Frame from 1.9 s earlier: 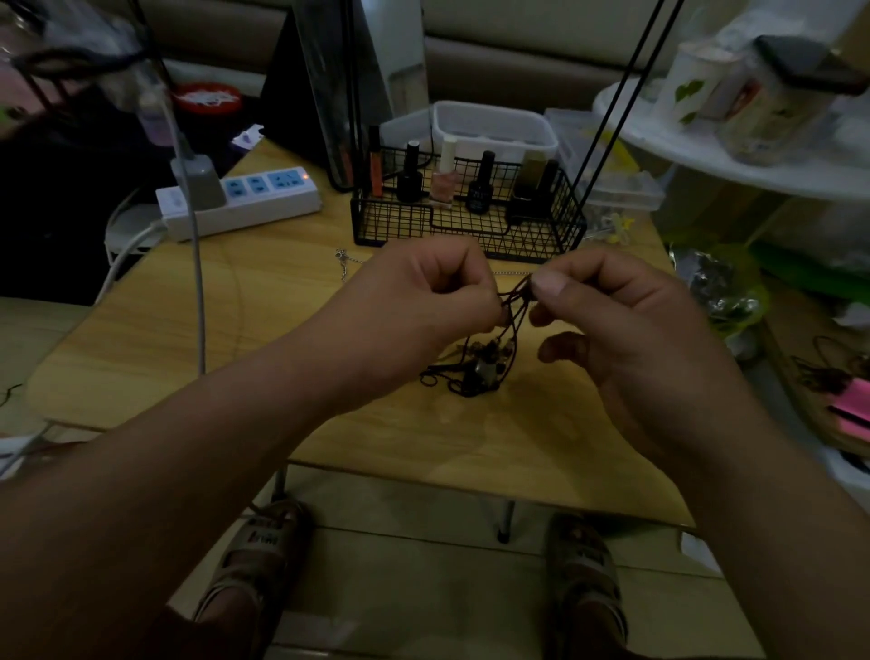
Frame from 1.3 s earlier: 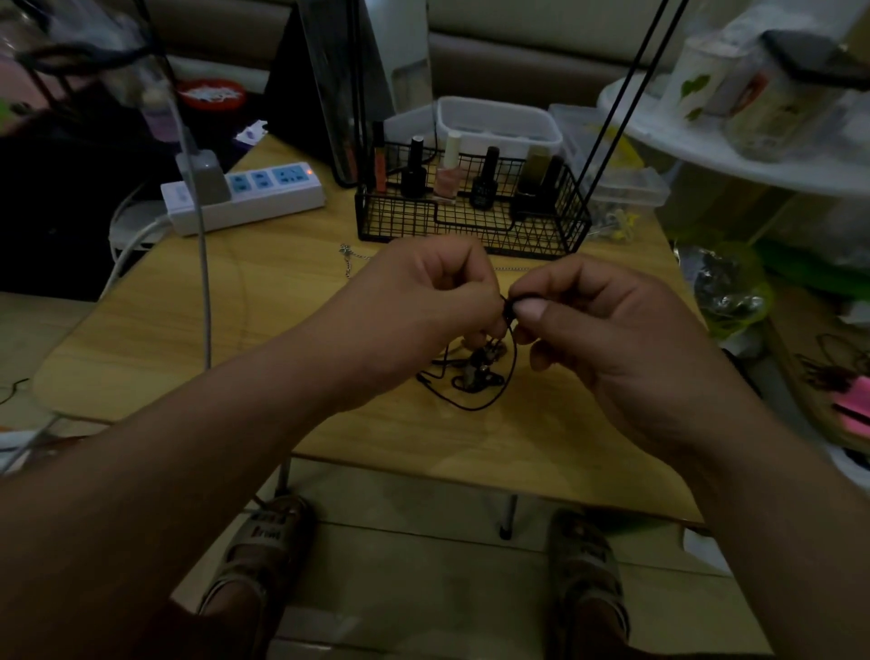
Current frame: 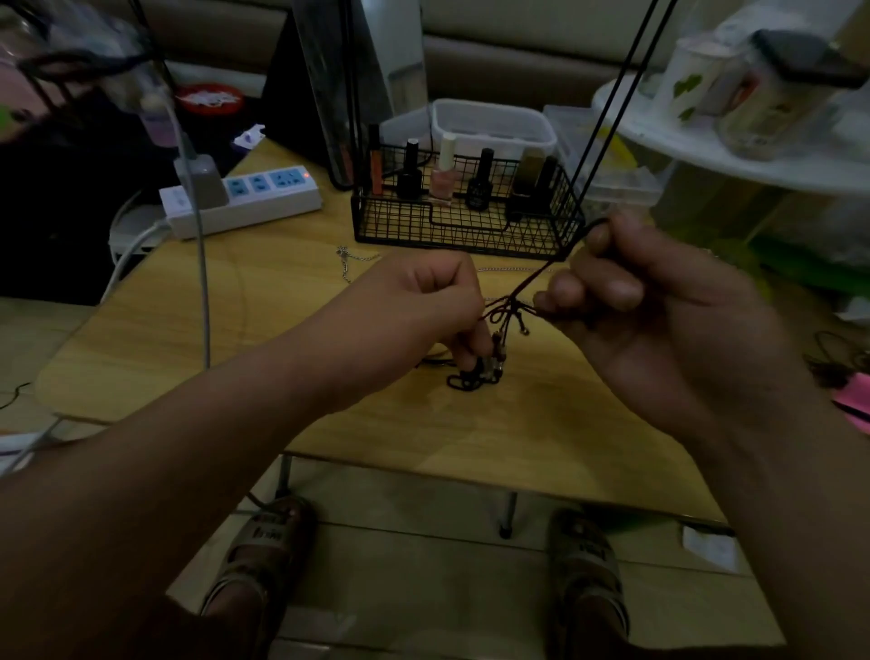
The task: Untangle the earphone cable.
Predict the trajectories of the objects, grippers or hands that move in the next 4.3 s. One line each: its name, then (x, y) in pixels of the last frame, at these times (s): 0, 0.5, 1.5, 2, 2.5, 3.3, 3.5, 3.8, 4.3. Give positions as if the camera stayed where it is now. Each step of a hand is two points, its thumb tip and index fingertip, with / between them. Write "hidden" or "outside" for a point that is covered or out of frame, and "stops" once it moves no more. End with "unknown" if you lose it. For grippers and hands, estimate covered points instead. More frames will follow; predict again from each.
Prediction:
black cord with beads and metal pendant: (508, 313) (512, 328) (502, 337) (535, 298) (552, 292) (541, 297) (541, 299) (535, 299) (523, 302)
left hand: (469, 308)/(470, 326) (494, 325)/(479, 338) (488, 291)/(494, 312) (492, 319)/(516, 314) (515, 312)/(518, 322) (536, 309)/(524, 302) (514, 298)/(522, 308) (497, 280)/(509, 290) (496, 262)/(510, 270)
right hand: (608, 220)/(594, 250) (518, 287)/(512, 314) (529, 272)/(549, 310) (564, 274)/(538, 277) (574, 261)/(558, 277) (563, 267)/(556, 292) (564, 277)/(561, 295) (556, 292)/(560, 300) (536, 299)/(529, 291)

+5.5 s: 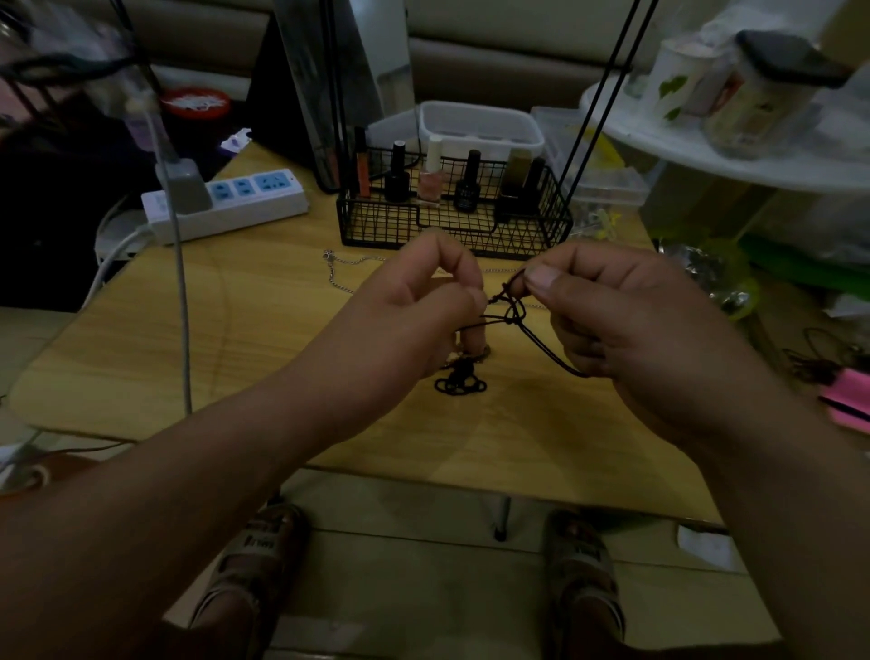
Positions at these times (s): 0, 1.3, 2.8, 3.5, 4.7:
black cord with beads and metal pendant: (513, 314) (489, 300) (486, 312) (478, 307) (502, 289)
left hand: (473, 301)/(473, 297) (455, 284)/(463, 298) (454, 282)/(463, 294) (454, 276)/(460, 291) (481, 296)/(481, 305)
right hand: (537, 275)/(514, 297) (537, 278)/(518, 289) (511, 281)/(494, 297) (507, 322)/(517, 288) (518, 276)/(512, 310)

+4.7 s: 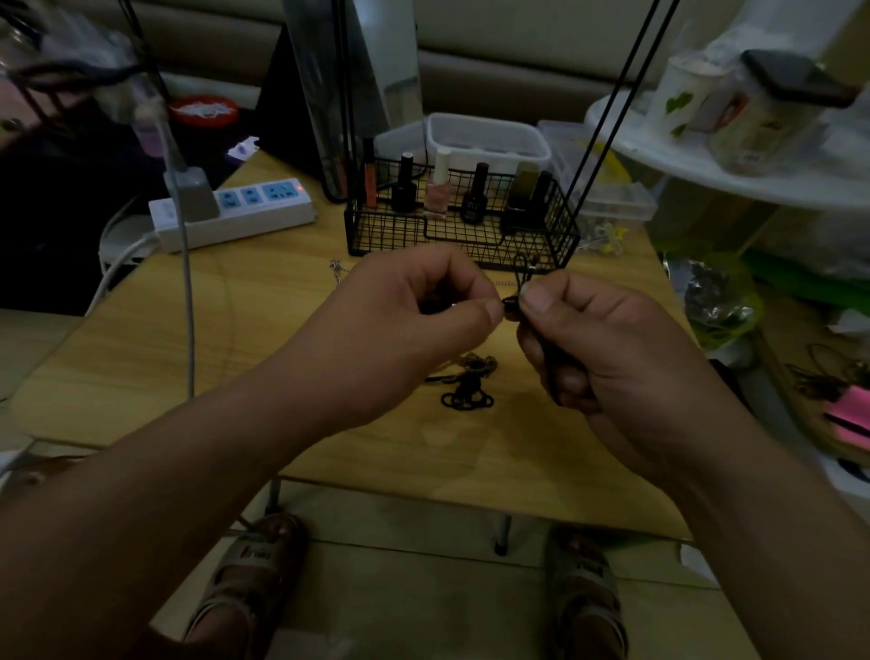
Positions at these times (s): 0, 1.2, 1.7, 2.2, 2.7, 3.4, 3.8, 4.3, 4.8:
black cord with beads and metal pendant: (514, 306) (499, 316) (498, 322) (491, 320) (502, 323) (520, 325) (535, 326) (516, 331) (536, 319)
left hand: (492, 312)/(492, 322) (484, 318)/(488, 323) (483, 323)/(485, 324) (469, 295)/(478, 315) (481, 301)/(477, 328) (468, 322)/(493, 306) (485, 363)/(509, 370) (452, 282)/(479, 275) (442, 254)/(457, 225)
right hand: (530, 293)/(524, 328) (503, 329)/(512, 312) (505, 338)/(508, 333) (507, 336)/(512, 319) (527, 297)/(520, 311) (539, 300)/(534, 299) (564, 273)/(557, 277) (570, 269)/(544, 275) (553, 289)/(534, 275)

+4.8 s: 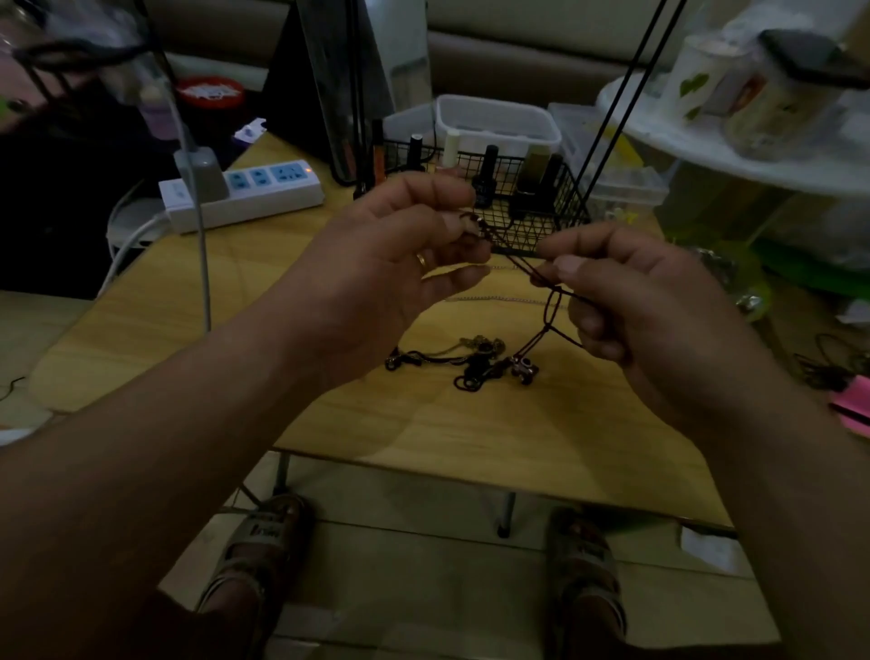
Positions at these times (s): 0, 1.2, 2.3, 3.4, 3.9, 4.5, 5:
black cord with beads and metal pendant: (546, 299) (553, 297) (531, 293) (528, 287) (524, 313) (529, 301) (509, 324)
left hand: (454, 234)/(470, 204) (504, 318)/(520, 310) (506, 310)/(508, 301) (492, 282)/(491, 284) (491, 269)/(492, 275) (508, 324)/(506, 323) (485, 335)/(525, 310)
right hand: (564, 271)/(546, 256) (700, 175)/(650, 181) (545, 292)/(531, 334) (552, 280)/(537, 300) (540, 309)/(527, 329) (621, 234)/(615, 266) (624, 251)/(606, 263)

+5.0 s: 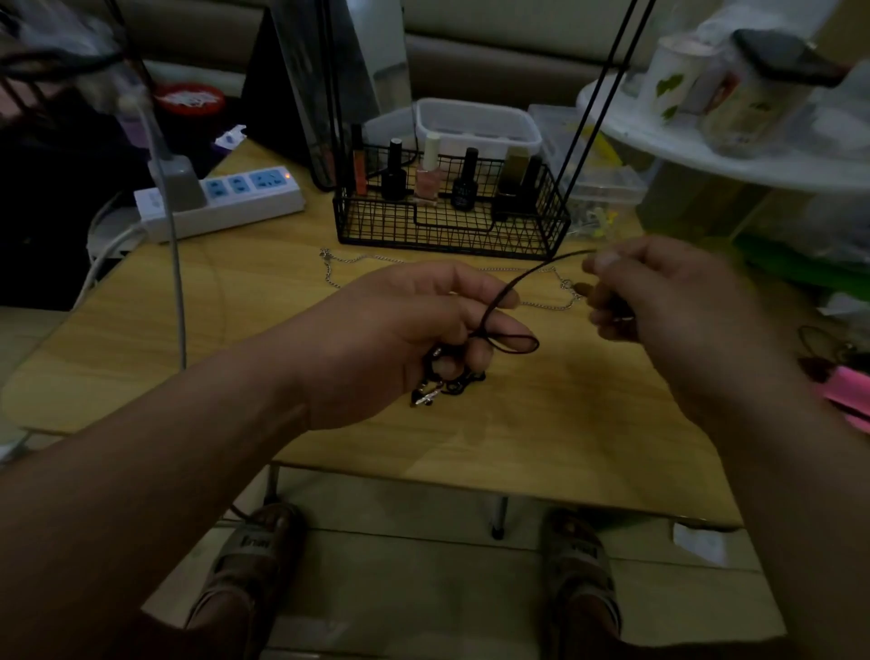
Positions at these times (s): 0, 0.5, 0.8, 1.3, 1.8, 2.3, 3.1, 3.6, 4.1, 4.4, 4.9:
black cord with beads and metal pendant: (489, 327) (490, 326) (493, 316) (503, 316) (499, 325) (504, 315) (492, 335) (495, 329) (484, 343) (483, 338) (483, 321)
left hand: (464, 338)/(503, 312) (473, 337)/(504, 270) (479, 343)/(504, 249) (493, 311)/(487, 314) (482, 314)/(482, 320) (483, 297)/(487, 305) (467, 324)/(466, 328) (475, 316)/(478, 325) (475, 326)/(471, 332) (472, 307)/(466, 315) (463, 297)/(458, 309)
right hand: (601, 251)/(584, 263) (503, 333)/(502, 331) (495, 326)/(499, 348) (511, 295)/(506, 310) (505, 314)/(505, 323) (520, 284)/(515, 301) (493, 307)/(496, 329) (512, 304)/(506, 321) (496, 321)/(500, 331) (492, 300)/(488, 324) (491, 309)/(489, 304)

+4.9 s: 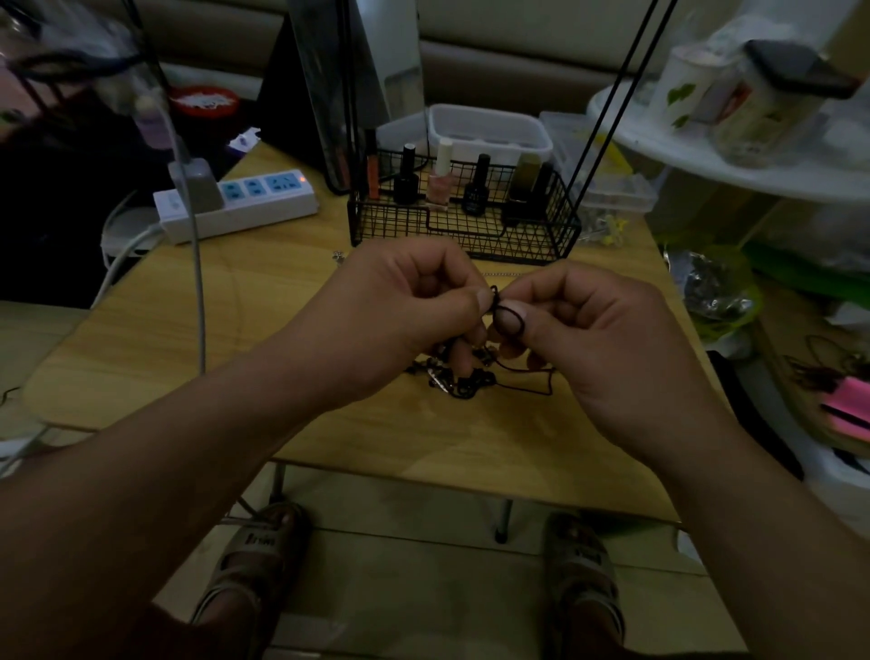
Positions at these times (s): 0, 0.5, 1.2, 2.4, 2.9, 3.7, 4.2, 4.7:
black cord with beads and metal pendant: (496, 327) (504, 326) (503, 329) (500, 330) (476, 330) (476, 291) (509, 268) (526, 236)
left hand: (478, 303)/(472, 314) (485, 320)/(481, 321) (485, 328)/(483, 340) (485, 324)/(482, 327) (443, 294)/(446, 303) (439, 277)/(445, 295) (432, 302)/(462, 235) (444, 308)/(466, 186)
right hand: (505, 315)/(502, 310) (507, 314)/(497, 323) (505, 327)/(510, 336) (508, 323)/(514, 330) (500, 324)/(499, 330) (550, 278)/(559, 291) (591, 279)/(574, 229) (642, 280)/(650, 210)

